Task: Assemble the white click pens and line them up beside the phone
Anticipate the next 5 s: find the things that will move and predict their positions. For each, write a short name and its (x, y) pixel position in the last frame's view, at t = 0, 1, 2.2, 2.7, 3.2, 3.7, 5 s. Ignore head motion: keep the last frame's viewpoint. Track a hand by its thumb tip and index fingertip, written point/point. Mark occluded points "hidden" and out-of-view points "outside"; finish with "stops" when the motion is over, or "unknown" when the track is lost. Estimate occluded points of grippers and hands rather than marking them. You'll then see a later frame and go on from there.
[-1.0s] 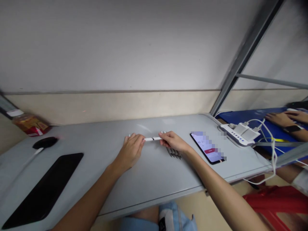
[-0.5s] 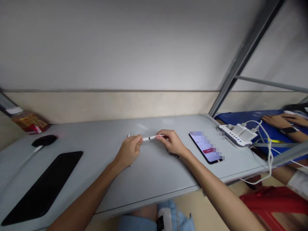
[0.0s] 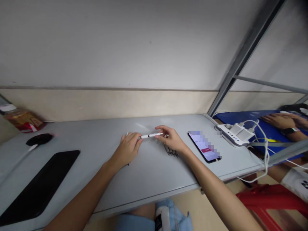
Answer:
right hand: (157, 135)/(156, 134) (157, 135)/(155, 135) (164, 133)/(160, 132) (156, 139)/(152, 137) (156, 140)/(155, 137) (157, 139)/(157, 140) (156, 141)/(155, 137)

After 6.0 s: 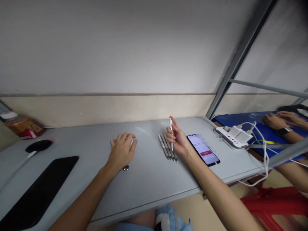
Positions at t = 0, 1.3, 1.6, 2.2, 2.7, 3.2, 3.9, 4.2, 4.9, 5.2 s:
white click pen: (171, 134) (175, 134) (176, 134) (179, 148) (177, 149) (176, 149) hidden hidden hidden hidden
white click pen: (130, 153) (130, 153) (130, 153) (130, 153) (130, 153) (134, 154) (146, 145) (149, 142) stops
left hand: (136, 141)/(136, 141) (134, 146)/(133, 142) (135, 146)/(134, 143) (136, 147)/(135, 144) (137, 147)/(136, 144) (138, 149)/(137, 146) (146, 147)/(147, 146) (143, 145)/(145, 147) (140, 143)/(140, 149) (141, 143)/(141, 148)
right hand: (172, 124)/(171, 119) (174, 123)/(174, 118) (173, 124)/(173, 121) (175, 137)/(174, 138) (174, 139)/(172, 139) (173, 138)/(172, 138) (155, 141)/(157, 146) (157, 137)/(160, 148) (156, 139)/(154, 142) (157, 139)/(157, 143)

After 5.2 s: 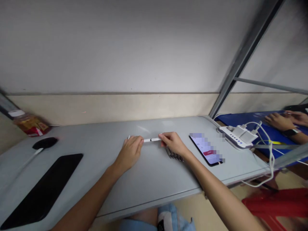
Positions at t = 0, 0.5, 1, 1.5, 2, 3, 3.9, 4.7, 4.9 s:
left hand: (143, 142)/(143, 147) (144, 143)/(145, 144) (143, 142)/(142, 148) (141, 141)/(145, 140) (145, 143)/(146, 146) (144, 143)/(146, 146) (144, 143)/(145, 146) (142, 144)/(141, 151) (138, 146)/(140, 151)
right hand: (159, 138)/(159, 142) (159, 139)/(157, 136) (163, 140)/(158, 140) (169, 134)/(164, 133) (161, 139)/(155, 138) (159, 140)/(161, 146) (161, 136)/(164, 145) (158, 143)/(155, 141) (157, 144)/(155, 144)

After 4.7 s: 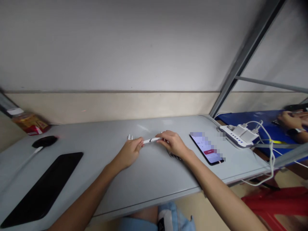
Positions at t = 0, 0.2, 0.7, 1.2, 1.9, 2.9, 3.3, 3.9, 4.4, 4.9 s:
white click pen: (149, 141) (148, 142) (173, 134) (176, 134) (165, 139) (163, 143) (163, 143) hidden hidden (164, 148)
white click pen: (132, 138) (132, 138) (132, 138) (132, 138) (132, 138) (132, 138) (132, 138) (136, 146) (147, 142) (149, 138)
left hand: (142, 143)/(141, 150) (138, 145)/(140, 150) (145, 141)/(146, 141) (131, 139)/(130, 137) (134, 142)/(134, 139) (134, 142)/(133, 140) (134, 142)/(131, 141) (137, 146)/(139, 144) (147, 144)/(148, 144) (144, 141)/(145, 142)
right hand: (158, 142)/(155, 139) (157, 143)/(156, 143) (171, 124)/(169, 124) (175, 123)/(175, 117) (162, 129)/(161, 128) (159, 137)/(158, 133) (161, 133)/(160, 131) (156, 138)/(154, 136) (153, 139)/(153, 140) (156, 133)/(159, 144)

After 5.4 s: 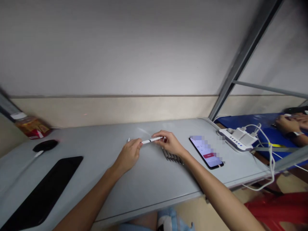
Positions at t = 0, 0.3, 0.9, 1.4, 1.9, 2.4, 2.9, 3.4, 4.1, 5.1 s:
left hand: (141, 144)/(141, 149) (142, 145)/(142, 147) (143, 145)/(144, 146) (143, 145)/(143, 151) (143, 144)/(148, 141) (141, 144)/(145, 144) (144, 146)/(144, 148) stops
right hand: (154, 142)/(152, 138) (156, 141)/(155, 140) (157, 143)/(156, 143) (157, 144)/(155, 143) (162, 139)/(158, 138) (162, 138)/(158, 137) (156, 143)/(152, 141) (157, 139)/(158, 147) (156, 142)/(157, 144) (156, 147)/(156, 141)

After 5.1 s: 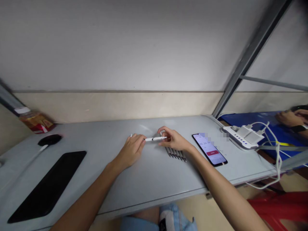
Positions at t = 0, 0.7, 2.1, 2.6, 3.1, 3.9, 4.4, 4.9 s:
white click pen: (152, 139) (152, 139) (175, 132) (175, 131) (171, 133) (161, 144) stops
left hand: (146, 142)/(147, 144) (145, 141)/(146, 144) (140, 139)/(140, 137) (134, 141)/(132, 138) (133, 142)/(132, 139) stops
right hand: (158, 143)/(158, 138) (159, 142)/(158, 137) (175, 121)/(175, 118) (175, 120)/(174, 117) (171, 121)/(169, 119) (156, 144)/(156, 136) (158, 146)/(158, 137) (158, 145)/(159, 135)

